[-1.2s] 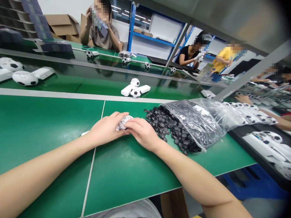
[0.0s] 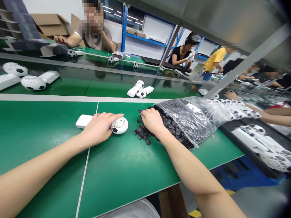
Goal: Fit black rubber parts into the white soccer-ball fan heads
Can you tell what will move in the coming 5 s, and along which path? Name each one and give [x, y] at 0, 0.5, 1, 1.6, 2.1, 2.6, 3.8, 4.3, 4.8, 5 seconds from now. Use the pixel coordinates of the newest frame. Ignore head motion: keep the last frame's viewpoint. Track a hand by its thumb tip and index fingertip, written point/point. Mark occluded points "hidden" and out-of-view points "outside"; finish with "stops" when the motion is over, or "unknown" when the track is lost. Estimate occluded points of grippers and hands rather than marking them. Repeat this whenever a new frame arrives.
white soccer-ball handheld fan: [111, 125] [109, 123] [105, 122] [110, 124] [113, 125] [117, 122] [118, 121] [114, 119] [120, 119] [121, 121]
small black rubber part: hidden [135, 119] [128, 124] [123, 132] [124, 131] [119, 133] hidden hidden hidden hidden
left hand: [109, 127]/[123, 115] [117, 129]/[123, 114] [126, 127]/[124, 123] [126, 137]/[124, 120] [126, 135]/[125, 122] [124, 138]/[126, 120] [126, 138]/[128, 126] [113, 135]/[122, 120] [121, 133]/[123, 121] [119, 134]/[124, 123]
right hand: [142, 116]/[141, 117] [136, 119]/[135, 121] [129, 126]/[128, 124] [126, 131]/[123, 132] [126, 126]/[126, 119] [137, 122]/[137, 124] [139, 122]/[139, 120] [143, 119]/[139, 121] [128, 130]/[126, 127] [128, 128]/[125, 129]

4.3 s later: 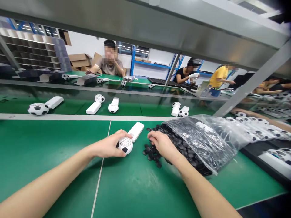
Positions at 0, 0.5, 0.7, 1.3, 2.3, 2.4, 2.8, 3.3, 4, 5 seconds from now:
white soccer-ball handheld fan: [129, 139] [133, 139] [134, 141] [135, 143] [112, 97] [112, 103] [127, 109] stops
white soccer-ball handheld fan: [114, 106] [114, 106] [114, 106] [114, 106] [114, 106] [114, 106] [152, 102] [143, 135] [132, 145] [132, 146]
small black rubber part: hidden hidden hidden hidden hidden hidden hidden hidden [147, 137] [132, 149]
left hand: [125, 154]/[133, 139] [131, 152]/[133, 139] [130, 153]/[134, 141] [134, 155]/[136, 144] [106, 106]/[102, 102] [109, 107]/[105, 102] [143, 113]/[143, 103] [131, 151]/[129, 133] [133, 147]/[127, 130] [136, 152]/[133, 134]
right hand: [152, 138]/[149, 140] [139, 150]/[136, 146] [139, 147]/[136, 148] [136, 150]/[134, 151] [154, 141]/[152, 139] [156, 140]/[152, 141] [157, 139]/[154, 140] [154, 138]/[152, 138] [149, 137]/[147, 138] [135, 150]/[134, 136]

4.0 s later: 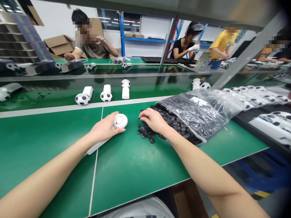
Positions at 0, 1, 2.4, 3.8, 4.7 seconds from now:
small black rubber part: [140, 118] [124, 131] [121, 134] [117, 132] hidden
left hand: [125, 129]/[119, 114] [129, 133]/[125, 117] [116, 132]/[127, 118] [130, 134]/[128, 121] [129, 134]/[128, 122]
right hand: [142, 118]/[140, 119] [127, 131]/[125, 119] [140, 128]/[141, 128] [125, 131]/[130, 125] [129, 124]/[131, 120]

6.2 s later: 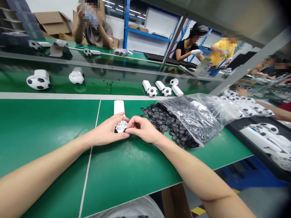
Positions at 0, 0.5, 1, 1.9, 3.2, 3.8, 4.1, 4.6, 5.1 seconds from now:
white soccer-ball handheld fan: [120, 120] [122, 121] [120, 117] [123, 116] [125, 122] [114, 110] [70, 67] [85, 76] [85, 76]
white soccer-ball handheld fan: [76, 76] [76, 76] [76, 76] [76, 76] [76, 76] [76, 76] [76, 76] [135, 72] [149, 74]
left hand: [128, 135]/[130, 124] [129, 137]/[129, 124] [116, 132]/[122, 117] [117, 127]/[120, 116] [123, 134]/[125, 124] [106, 119]/[107, 109] [80, 81]/[79, 80] [129, 87]/[136, 79] [134, 92]/[142, 85]
right hand: [125, 131]/[129, 129] [143, 115]/[142, 114] [150, 119]/[146, 120] [146, 115]/[145, 115] [124, 129]/[122, 132] [137, 115]/[139, 112] [139, 118]/[138, 116] [150, 114]/[147, 113] [152, 115]/[149, 117]

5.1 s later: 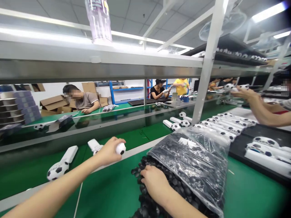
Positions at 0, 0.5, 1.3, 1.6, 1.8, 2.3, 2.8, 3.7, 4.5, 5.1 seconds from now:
white soccer-ball handheld fan: [119, 148] outside [101, 216] outside outside outside outside outside outside [99, 211]
small black rubber part: hidden hidden hidden hidden [134, 190] [130, 199] outside hidden outside outside
left hand: [118, 157]/[126, 145] outside outside/[112, 192] outside/[113, 192] outside/[113, 193] outside/[113, 193] outside/[115, 190] outside/[114, 205] outside/[116, 194] [95, 213]/[116, 190]
right hand: [146, 178]/[144, 181] [145, 186]/[144, 182] [140, 182]/[140, 179] [141, 185]/[138, 181] [138, 189]/[134, 188] [133, 197]/[129, 200] outside outside/[108, 215] [132, 182]/[132, 178] [130, 195]/[124, 193]

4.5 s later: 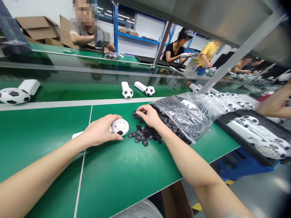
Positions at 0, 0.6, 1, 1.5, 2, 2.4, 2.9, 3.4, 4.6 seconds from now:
white soccer-ball handheld fan: [114, 128] [110, 123] [110, 124] [110, 123] [110, 123] [110, 123] [112, 123] [115, 123] [115, 121]
small black rubber part: [120, 132] [113, 129] [113, 128] [112, 129] [112, 129] [112, 128] [113, 131] hidden hidden
left hand: [123, 136]/[122, 119] [106, 124]/[122, 116] [107, 125]/[122, 117] [109, 130]/[122, 116] [122, 134]/[123, 117] [124, 131]/[122, 116] [125, 134]/[124, 119] [125, 137]/[126, 123] [124, 134]/[126, 124]
right hand: [135, 115]/[135, 114] [134, 121]/[130, 119] [129, 125]/[124, 123] [128, 125]/[127, 126] [125, 129]/[123, 131] [123, 128]/[126, 127] [128, 117]/[131, 118] [134, 117]/[132, 116] [123, 132]/[125, 130]

